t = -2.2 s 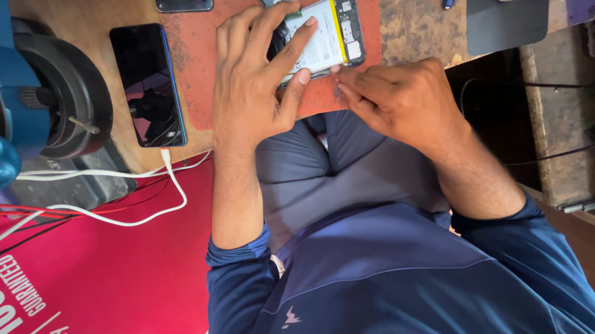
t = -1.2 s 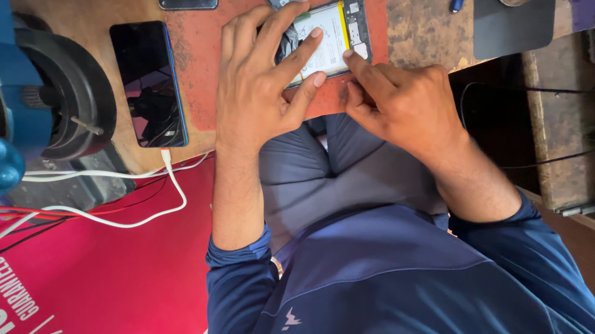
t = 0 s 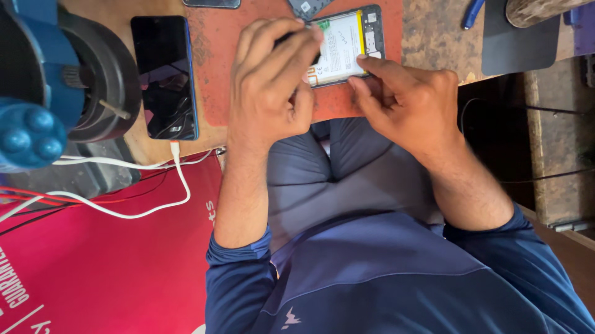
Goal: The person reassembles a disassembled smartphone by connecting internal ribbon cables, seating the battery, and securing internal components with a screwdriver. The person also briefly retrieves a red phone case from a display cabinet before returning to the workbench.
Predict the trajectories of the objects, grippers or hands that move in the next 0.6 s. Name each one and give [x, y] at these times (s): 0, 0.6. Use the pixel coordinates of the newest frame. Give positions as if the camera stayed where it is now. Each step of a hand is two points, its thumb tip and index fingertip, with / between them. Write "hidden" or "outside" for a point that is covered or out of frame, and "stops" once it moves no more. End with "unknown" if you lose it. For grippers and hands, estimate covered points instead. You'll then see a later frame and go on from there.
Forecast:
opened smartphone with exposed battery: [331, 50] [317, 56]
left hand: [303, 75]/[316, 35] [251, 24]/outside

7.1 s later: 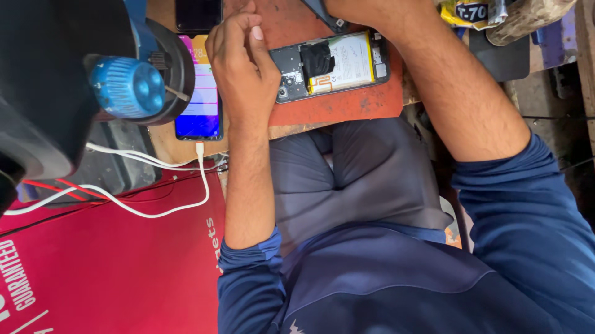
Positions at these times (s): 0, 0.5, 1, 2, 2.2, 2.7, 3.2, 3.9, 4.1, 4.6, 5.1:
left hand: [256, 30]/[256, 21] [263, 35]/[266, 25] [261, 52]/[263, 44] [220, 100]/[217, 89] [216, 99]/[213, 85] [242, 88]/[244, 81] [227, 104]/[221, 109] [264, 77]/[261, 72] [261, 72]/[257, 68] [227, 88]/[224, 84] [182, 115]/[180, 113]

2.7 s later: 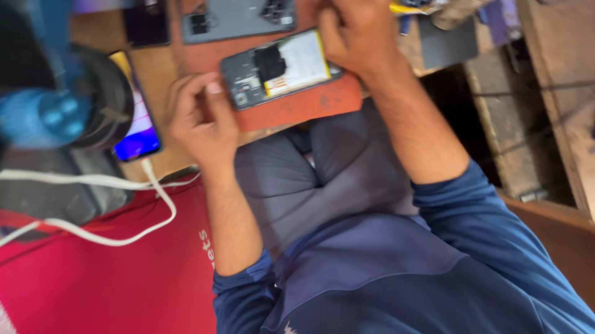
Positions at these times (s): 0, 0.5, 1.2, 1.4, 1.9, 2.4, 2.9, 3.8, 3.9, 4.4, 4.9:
left hand: [210, 84]/[211, 78] [199, 103]/[193, 108] [233, 72]/[230, 67] [229, 68]/[224, 64] [195, 86]/[191, 82] [157, 117]/[155, 115] [177, 176]/[176, 172] [127, 107]/[125, 98] [81, 128]/[77, 123] outside outside
right hand: [335, 8]/[327, 6] [313, 10]/outside [414, 186]/[414, 175] [452, 201]/[463, 183] [429, 181]/[434, 163] [362, 159]/[365, 153] [330, 156]/[335, 162] outside outside outside [351, 110]/[351, 102]

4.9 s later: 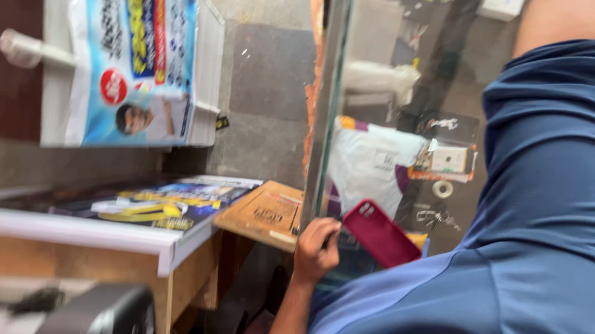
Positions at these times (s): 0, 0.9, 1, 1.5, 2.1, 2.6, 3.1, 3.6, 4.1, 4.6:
orange precision screwdriver: hidden [444, 212] [439, 215] hidden hidden hidden hidden [477, 105] [481, 111] [478, 115]
left hand: [335, 229]/[336, 224] [317, 183]/[317, 183] [310, 180]/[309, 179] [324, 187]/[318, 184] [362, 226]/[349, 237] [364, 248]/[363, 250] [419, 204]/[418, 204] [458, 131]/[451, 131] [454, 128]/[446, 128] [453, 129]/[446, 129]
right hand: [485, 107]/[484, 101] [434, 201]/[454, 202] [430, 204]/[446, 207] [492, 215]/[499, 231] [526, 215]/[537, 221] outside [538, 165]/[543, 153] [470, 110]/[489, 88] [471, 119]/[490, 103] [472, 123]/[486, 105]

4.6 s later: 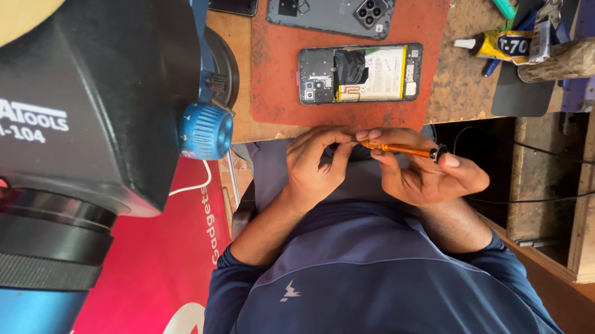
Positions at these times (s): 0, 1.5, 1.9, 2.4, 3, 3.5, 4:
orange precision screwdriver: [400, 148] [345, 85] [342, 86] [334, 91] [341, 89] stops
left hand: [348, 136]/[344, 137] [313, 113]/[325, 89] [325, 103]/[310, 55] [321, 102]/[304, 52] [297, 19]/outside outside [306, 22]/[299, 16]
right hand: [382, 148]/[421, 149] [347, 95]/[362, 78] [347, 95]/[355, 70] [332, 98]/[350, 75] [335, 103]/[357, 76] [325, 104]/[352, 74] [332, 97]/[356, 68]

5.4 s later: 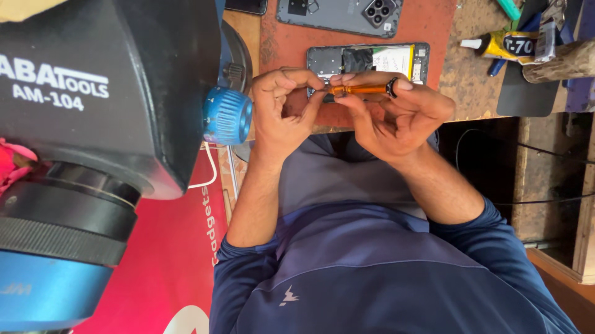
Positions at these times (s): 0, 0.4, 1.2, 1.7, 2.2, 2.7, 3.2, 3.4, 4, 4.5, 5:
orange precision screwdriver: [363, 90] [359, 90] [317, 51] [337, 42] [365, 39] [380, 47] [367, 58] [360, 63] [359, 68] [355, 59] [367, 53]
left hand: [323, 91]/[291, 79] [320, 90]/[287, 84] [295, 83]/[282, 58] [299, 76]/[298, 58] [305, 68]/[299, 61] [311, 76]/[285, 60] [314, 75]/[283, 63] [313, 74]/[283, 64] [313, 74]/[279, 66] [312, 73]/[279, 66] [310, 72]/[275, 57]
right hand: [349, 97]/[400, 86] [347, 96]/[391, 83] [323, 60]/[332, 32] [334, 53]/[358, 27] [355, 51]/[401, 23] [362, 58]/[428, 26] [349, 69]/[408, 46] [345, 73]/[399, 53] [340, 76]/[389, 64] [342, 70]/[388, 50] [351, 64]/[408, 37]

